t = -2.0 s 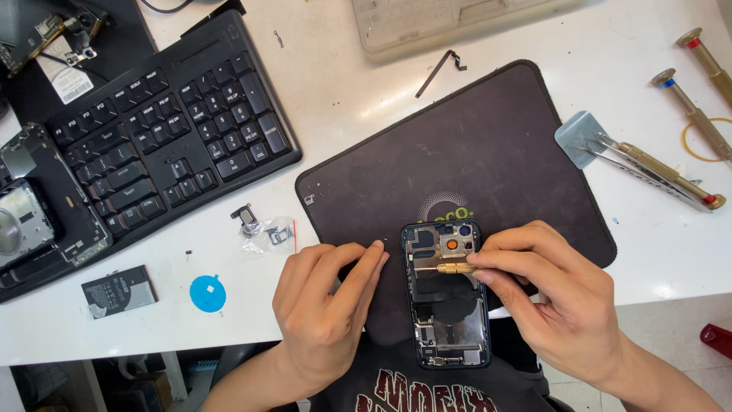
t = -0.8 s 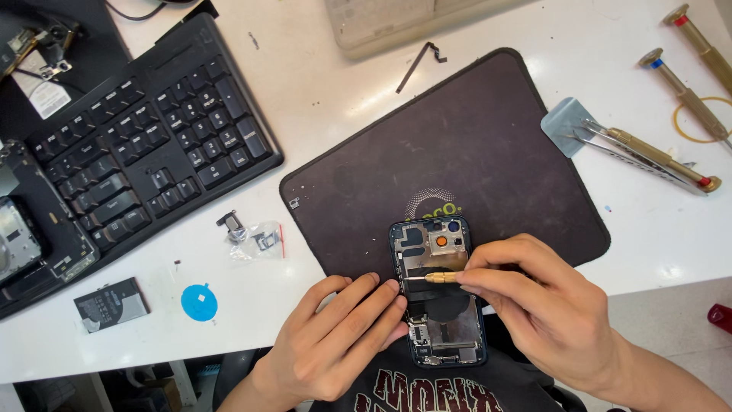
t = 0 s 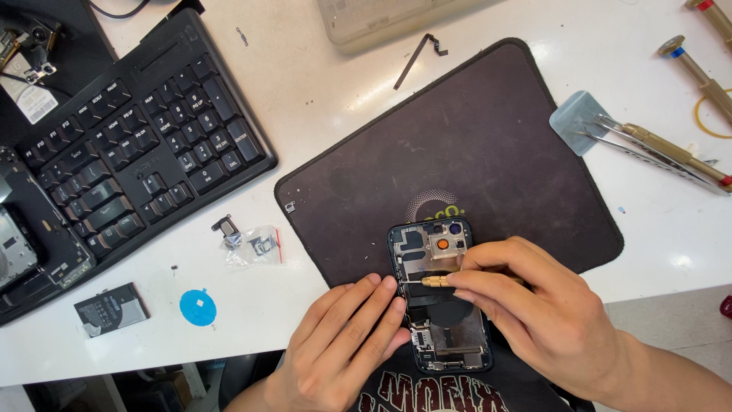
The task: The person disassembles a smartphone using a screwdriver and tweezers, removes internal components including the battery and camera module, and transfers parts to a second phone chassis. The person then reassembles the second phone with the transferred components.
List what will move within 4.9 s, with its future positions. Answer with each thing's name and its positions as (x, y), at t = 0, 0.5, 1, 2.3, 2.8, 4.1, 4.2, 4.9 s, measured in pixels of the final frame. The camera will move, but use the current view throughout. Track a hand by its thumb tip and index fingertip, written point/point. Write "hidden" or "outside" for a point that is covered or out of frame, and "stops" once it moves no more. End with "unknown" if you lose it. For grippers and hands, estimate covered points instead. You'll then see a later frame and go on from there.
open blue phone chassis: (440, 296) (440, 297) (440, 297) (441, 296) (439, 292) (446, 281) stops
gold precision screwdriver: (455, 280) (454, 280) (458, 280) (467, 278) (465, 275) (477, 266) stops
left hand: (409, 336)/(400, 299) (405, 342)/(400, 299) (405, 340)/(398, 301) (405, 331)/(398, 299) (410, 330)/(395, 294) (416, 324)/(404, 288) stops
right hand: (461, 297)/(453, 273) (454, 294)/(450, 263) (461, 291)/(452, 261) (461, 297)/(455, 251) (456, 284)/(458, 259) (466, 275)/(466, 256) stops

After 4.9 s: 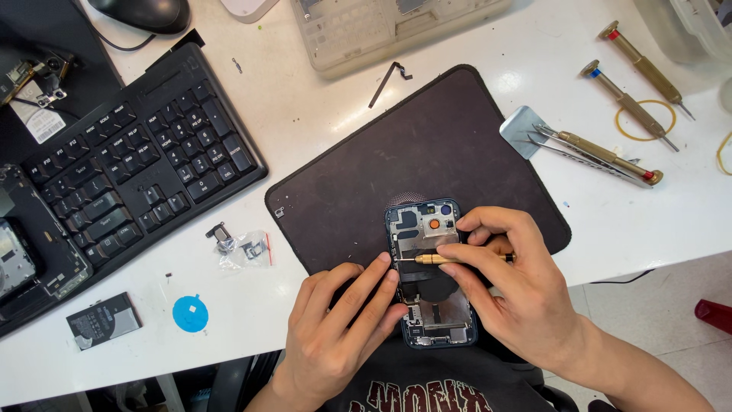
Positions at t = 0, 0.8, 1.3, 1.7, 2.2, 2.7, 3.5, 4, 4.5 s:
gold precision screwdriver: (455, 259) (455, 274) (459, 269) (463, 281) (458, 272) stops
left hand: (405, 314)/(393, 278) (400, 294)/(391, 278) (358, 286)/(350, 267) (387, 330)/(374, 291) (386, 306)/(392, 286) (384, 307)/(394, 285) (389, 307)/(394, 282) stops
right hand: (448, 271)/(443, 245) (450, 285)/(442, 264) (453, 280)/(450, 259) (464, 292)/(459, 268) (455, 291)/(444, 264) (455, 294)/(444, 264) (448, 287)/(439, 259) (443, 286)/(439, 260) (449, 283)/(440, 264)

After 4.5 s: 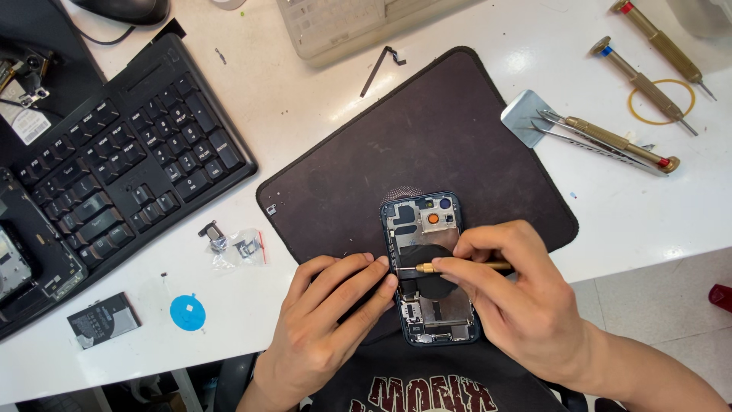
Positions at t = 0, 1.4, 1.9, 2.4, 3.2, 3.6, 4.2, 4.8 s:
gold precision screwdriver: (460, 267) (460, 266) (458, 267) (458, 266) (459, 267) (461, 280) (468, 276) (526, 228)
left hand: (389, 306)/(395, 280) (390, 306)/(394, 277) (390, 308)/(394, 280) (388, 311)/(391, 279) (387, 311)/(391, 281) (385, 312)/(371, 282) (340, 293)/(327, 280) (449, 357)/(370, 293)
right hand: (451, 278)/(440, 260) (447, 285)/(441, 244) (452, 273)/(443, 239) (445, 288)/(446, 235) (451, 280)/(449, 257) (454, 295)/(452, 270) (462, 287)/(460, 263) (527, 225)/(533, 207)

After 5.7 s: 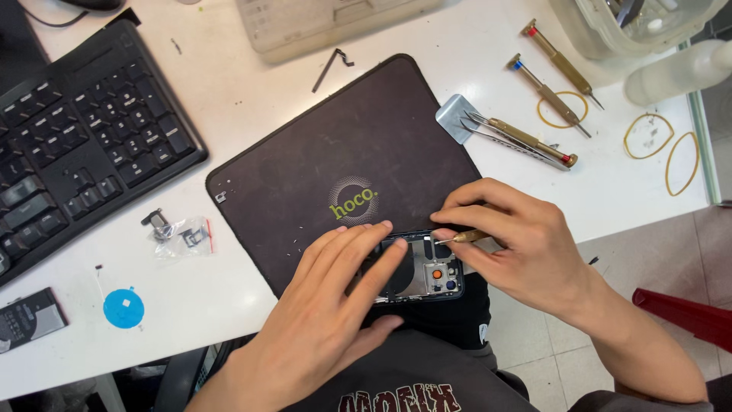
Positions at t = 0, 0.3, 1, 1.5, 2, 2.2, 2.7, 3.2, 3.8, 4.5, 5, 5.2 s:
gold precision screwdriver: (471, 236) (466, 237) (470, 235) (503, 247) (499, 254) (499, 254) (494, 259) (491, 257) (461, 253) (451, 252) (445, 283) (442, 280)
left hand: (395, 320)/(399, 242) (407, 278)/(400, 240) (400, 255)/(401, 224) (408, 252)/(402, 230) (408, 254)/(391, 244) (408, 257)/(392, 246) (406, 258)/(390, 250) (407, 261)/(390, 251) (377, 244)/(383, 220) (353, 298)/(356, 274) (373, 316)/(368, 282) (374, 315)/(364, 286)
right hand: (442, 240)/(439, 216) (438, 247)/(436, 230) (446, 246)/(441, 223) (465, 246)/(460, 226) (456, 252)/(456, 234) (451, 253)/(456, 236) (448, 255)/(454, 240) (446, 256)/(450, 239) (435, 258)/(430, 232) (438, 254)/(430, 229) (433, 291)/(414, 269) (426, 280)/(417, 253)

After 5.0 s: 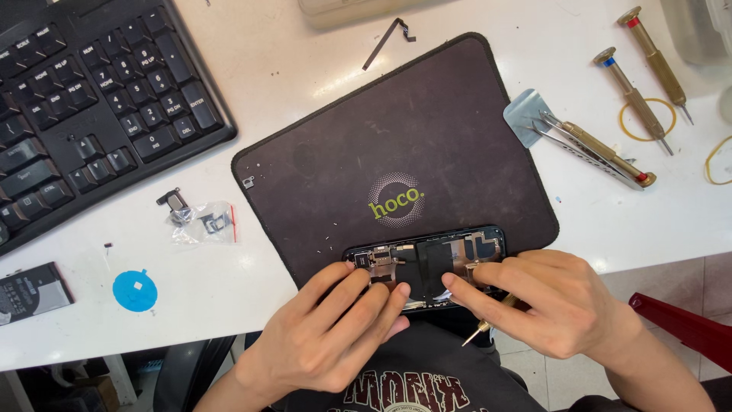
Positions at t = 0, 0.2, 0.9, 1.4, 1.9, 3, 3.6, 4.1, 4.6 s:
open blue phone chassis: (426, 269) (427, 269) (425, 271) (425, 270) (437, 270) (463, 250) stops
gold precision screwdriver: (503, 307) (503, 306) hidden hidden (706, 209) (642, 165) (694, 199) stops
left hand: (405, 324)/(403, 289) (406, 324)/(398, 293) (402, 327)/(398, 298) (405, 329)/(397, 301) (417, 322)/(413, 276) (319, 278)/(307, 262) (314, 257)/(306, 243) (314, 256)/(309, 242) (327, 258)/(318, 255)
right hand: (471, 302)/(453, 278) (464, 290)/(460, 263) (483, 255)/(477, 233) (479, 256)/(474, 233) (669, 197)/(697, 180) (618, 163)/(614, 145) (364, 253)/(342, 235) (346, 243)/(333, 229) (386, 163)/(387, 149)

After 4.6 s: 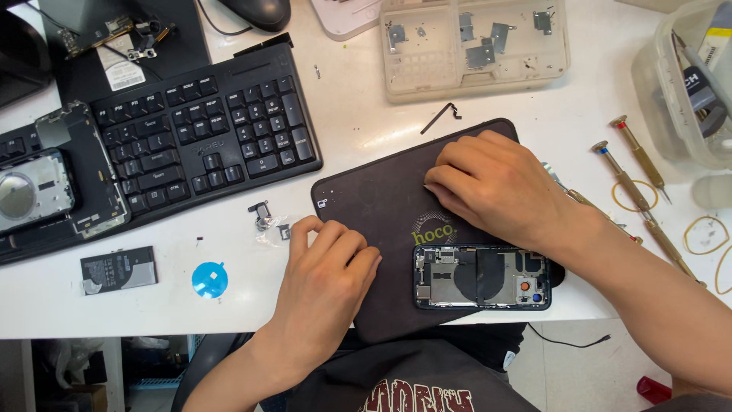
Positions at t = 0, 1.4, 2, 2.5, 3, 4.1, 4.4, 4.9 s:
left hand: (378, 264)/(372, 260) (362, 271)/(360, 256) (374, 200)/(368, 194) (379, 185)/(381, 177) (432, 298)/(432, 259) (468, 286)/(481, 255) (477, 292)/(472, 254) (473, 314)/(468, 240)
right hand: (433, 194)/(437, 183) (387, 267)/(375, 254) (403, 195)/(404, 184) (412, 186)/(400, 172) (534, 238)/(529, 213) (534, 256)/(534, 233) (566, 251)/(573, 230) (645, 242)/(664, 217)

